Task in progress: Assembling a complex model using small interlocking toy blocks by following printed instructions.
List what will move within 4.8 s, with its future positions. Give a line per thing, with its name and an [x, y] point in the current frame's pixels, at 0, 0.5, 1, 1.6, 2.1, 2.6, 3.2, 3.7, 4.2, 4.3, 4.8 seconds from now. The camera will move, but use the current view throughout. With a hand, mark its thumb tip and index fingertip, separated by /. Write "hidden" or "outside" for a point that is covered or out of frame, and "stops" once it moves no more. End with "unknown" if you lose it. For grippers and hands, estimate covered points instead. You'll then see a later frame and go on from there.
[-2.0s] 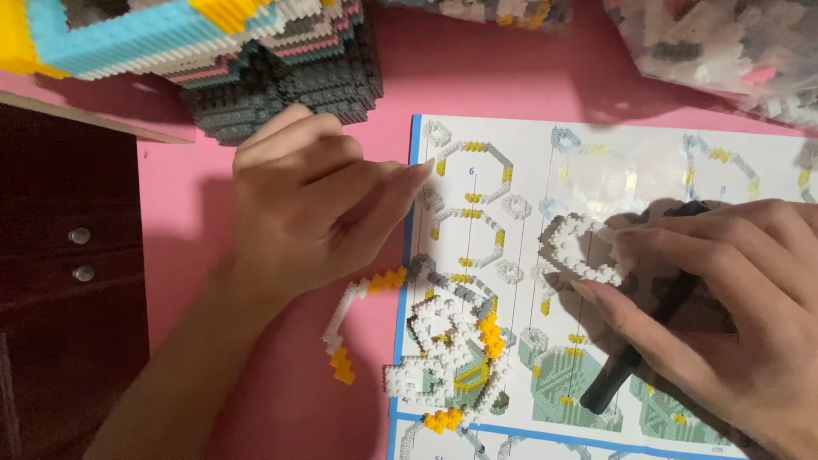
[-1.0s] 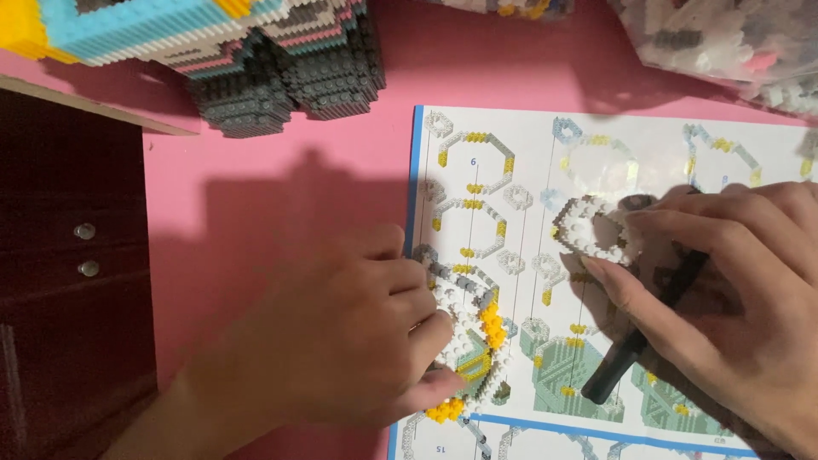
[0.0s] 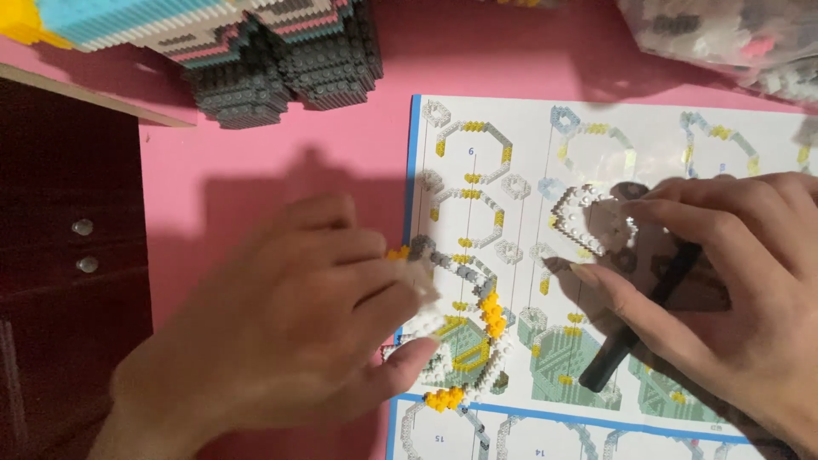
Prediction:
white block ring with tab: [419, 281] [343, 356] [285, 430] outside [473, 451] hidden hidden [421, 364] [344, 373] [329, 344] [367, 354]
white block ring with tab: [417, 345] [417, 345] [364, 391] [536, 356] [581, 287] outside [528, 439] [499, 396] [526, 383] [532, 367] [535, 349]
left hand: [437, 336]/[406, 301] [376, 392]/[360, 369] [326, 425]/[312, 396] [376, 439]/[347, 434] [505, 447]/[451, 390] outside/[542, 418] [521, 400]/[480, 362] [434, 378]/[473, 372] [371, 358]/[406, 344] [354, 336]/[392, 339] [383, 355]/[436, 364]
right hand: [583, 276]/[644, 211] [441, 410]/[466, 367] [384, 383]/[400, 368] [554, 383]/[547, 343] [633, 300]/[626, 274] outside/[573, 446] [554, 438]/[532, 388] outside/[554, 351] [516, 425]/[567, 363] [516, 413]/[580, 351] [519, 393]/[582, 333]

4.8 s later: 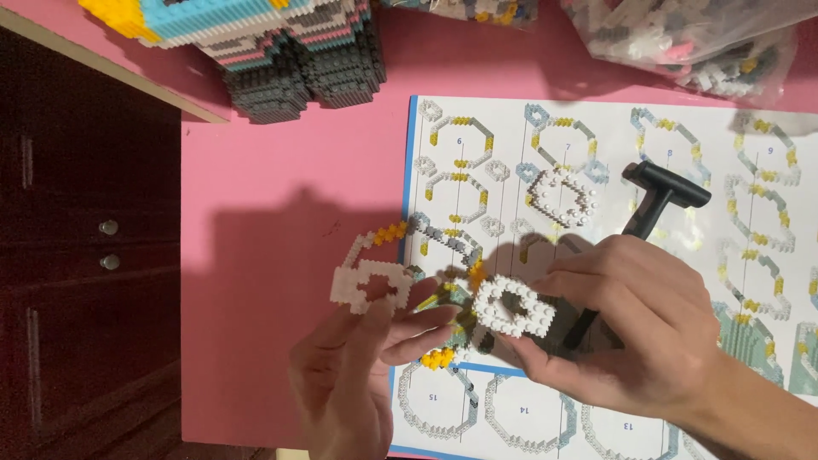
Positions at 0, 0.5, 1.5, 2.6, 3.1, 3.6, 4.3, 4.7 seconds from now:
white block ring with tab: [371, 286] [393, 301] [407, 313] [517, 365] [537, 379] [542, 393] [561, 382] [540, 351]
white block ring with tab: [513, 307] [515, 322] [523, 302] [573, 258] [494, 325] [517, 356] [497, 358] [402, 299]
left hand: [384, 304]/[428, 317] [405, 312]/[445, 329] [422, 325]/[438, 362] [535, 383]/[543, 416] [569, 410]/[579, 406] [548, 426]/[561, 403] [461, 362]/[471, 359] [370, 314]/[372, 303]
right hand: [497, 340]/[549, 287] [496, 350]/[541, 293] [514, 334]/[556, 279] [594, 271]/[585, 225] [515, 327]/[490, 344] [525, 352]/[500, 350] [508, 409]/[491, 325] [528, 381]/[498, 336]

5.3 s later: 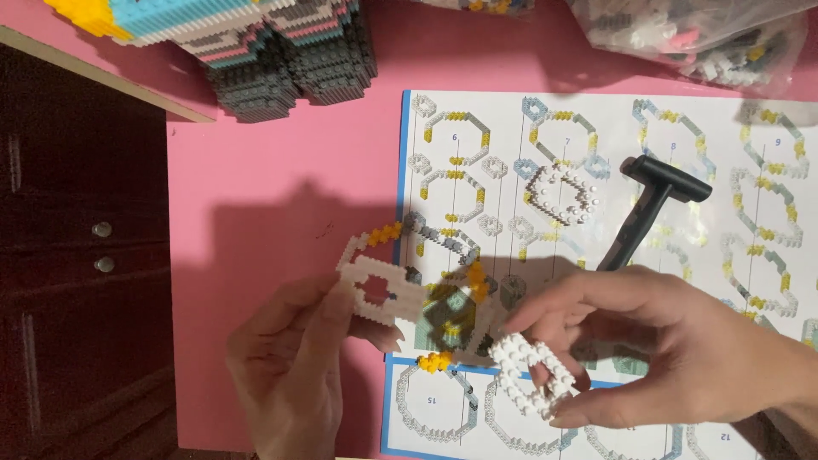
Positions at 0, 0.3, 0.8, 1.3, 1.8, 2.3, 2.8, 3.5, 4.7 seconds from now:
white block ring with tab: [533, 374] [530, 372] [524, 342] [521, 340] [506, 340] [465, 321] [453, 315] [446, 315] [437, 308]
white block ring with tab: [382, 290] [390, 294] [394, 296] [395, 282] [374, 285] [385, 282] [380, 278] [381, 276] [375, 271]
left hand: [338, 295]/[351, 288] [353, 297]/[361, 285] [358, 295]/[372, 285] [358, 289]/[354, 265] [336, 288]/[331, 270] [365, 282]/[355, 271] [377, 294]/[375, 287] [370, 302]/[374, 282] [333, 283]/[332, 269]
right hand: [557, 417]/[502, 330] [554, 409]/[502, 337] [537, 385]/[515, 302] [530, 379]/[508, 298] [516, 381]/[498, 303] [472, 357]/[454, 284] [447, 355]/[462, 294] [452, 343]/[444, 276] [565, 270]/[576, 255]

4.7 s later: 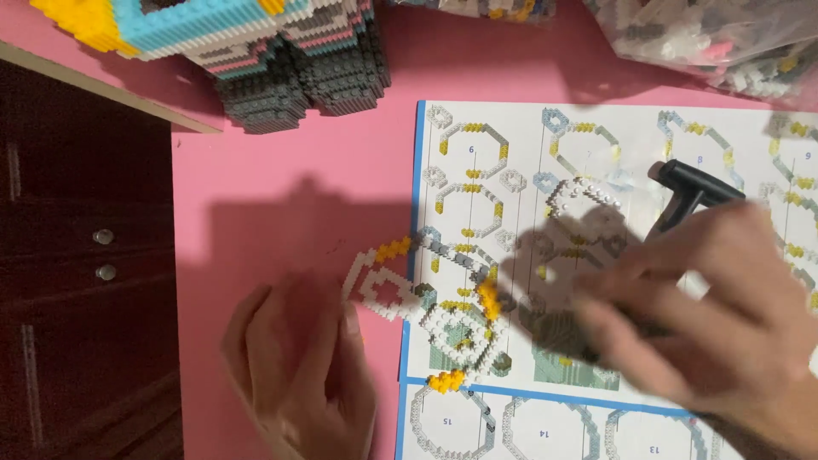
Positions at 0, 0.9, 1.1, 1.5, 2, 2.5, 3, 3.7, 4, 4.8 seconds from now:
white oval block ring: [582, 204] [584, 205] [599, 188] [586, 191] [581, 195] [577, 197] [581, 197] [463, 349] [446, 346] [446, 402]
left hand: [342, 308]/[341, 292] [384, 203]/[393, 259] [458, 79]/[497, 86] [342, 11]/[464, 87] [448, 120]/[476, 161] [463, 139]/[472, 192] [434, 109]/[479, 163] [453, 114]/[464, 188] [447, 103]/[487, 165] [441, 102]/[485, 163]
right hand: [584, 298]/[594, 282] [570, 234]/[606, 186] [588, 219]/[630, 165] [558, 223]/[606, 173] [561, 234]/[601, 173] [576, 235]/[601, 171] [575, 229]/[623, 180] [461, 388]/[493, 330] [439, 376]/[468, 328] [441, 419]/[469, 383]

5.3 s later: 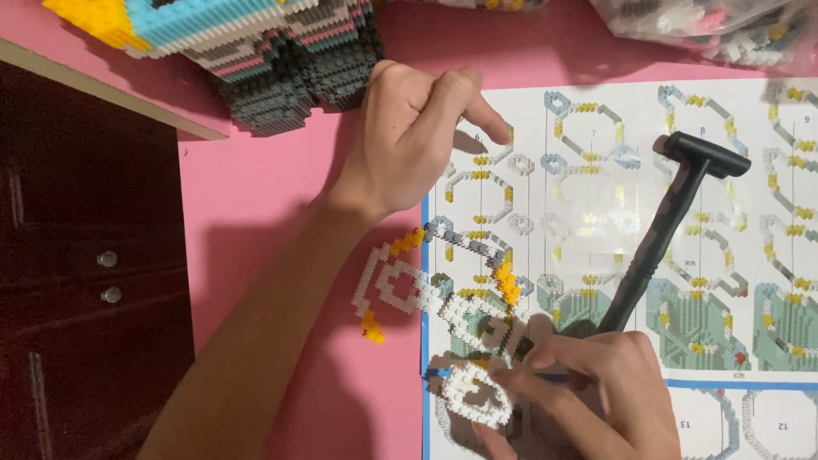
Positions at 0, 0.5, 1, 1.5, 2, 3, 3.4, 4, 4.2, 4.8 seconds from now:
white oval block ring: [478, 395] [480, 333] [474, 321] [476, 320] [475, 319] outside outside outside outside outside
white block ring with tab: [476, 316] [476, 316] [476, 316] [472, 323] [473, 323] outside outside outside outside [612, 455]
left hand: [467, 82]/[512, 143] [468, 85]/[509, 144] [467, 85]/[511, 143] [469, 85]/[510, 147] [472, 88]/[509, 150] [649, 459]/[703, 378] outside/[666, 420] outside outside outside/[626, 420]
right hand: [469, 414]/[492, 371] [468, 368]/[505, 316] [472, 348]/[498, 305] [473, 352]/[505, 301] [470, 347]/[501, 302] outside/[717, 448] outside outside outside outside

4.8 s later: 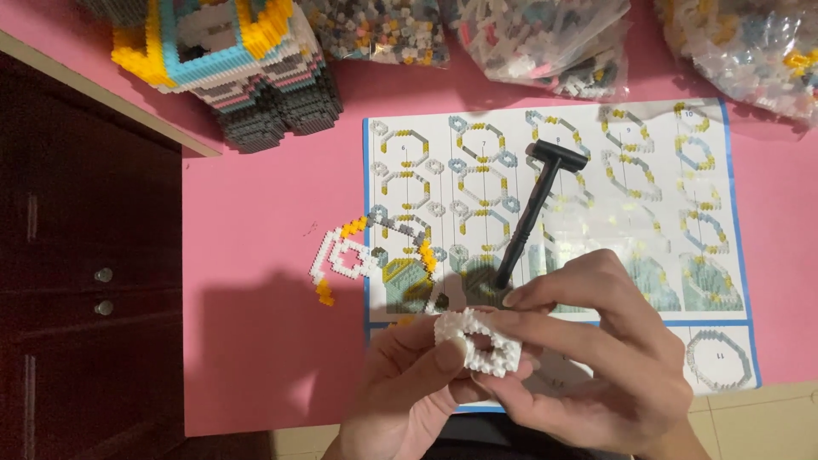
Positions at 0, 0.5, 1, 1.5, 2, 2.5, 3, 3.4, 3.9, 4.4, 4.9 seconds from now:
white oval block ring: [478, 341] [487, 332] [509, 328] [515, 338] [505, 366] [486, 361] [479, 405] [467, 400] [463, 431] [456, 441] [465, 399]
white block ring with tab: [477, 348] [487, 339] [508, 333] [507, 335] [492, 367] [474, 361] [467, 401] [463, 392] [460, 418] [452, 432] [455, 397]
left hand: [454, 349]/[485, 321] [439, 326]/[490, 321] [454, 326]/[487, 326] [509, 350]/[514, 309] [515, 416]/[477, 311] [499, 404]/[469, 320] [447, 434]/[482, 333] [428, 420]/[478, 324] [442, 433]/[471, 353] outside/[473, 342] [459, 441]/[468, 312]
right hand: [477, 372]/[496, 309] [484, 363]/[511, 298] [508, 361]/[535, 295] [513, 355]/[529, 304] [506, 397]/[500, 327] [484, 392]/[480, 322] [480, 409]/[489, 354] [470, 421]/[482, 355] [499, 407]/[487, 382] [478, 429]/[502, 387] [479, 418]/[460, 374]

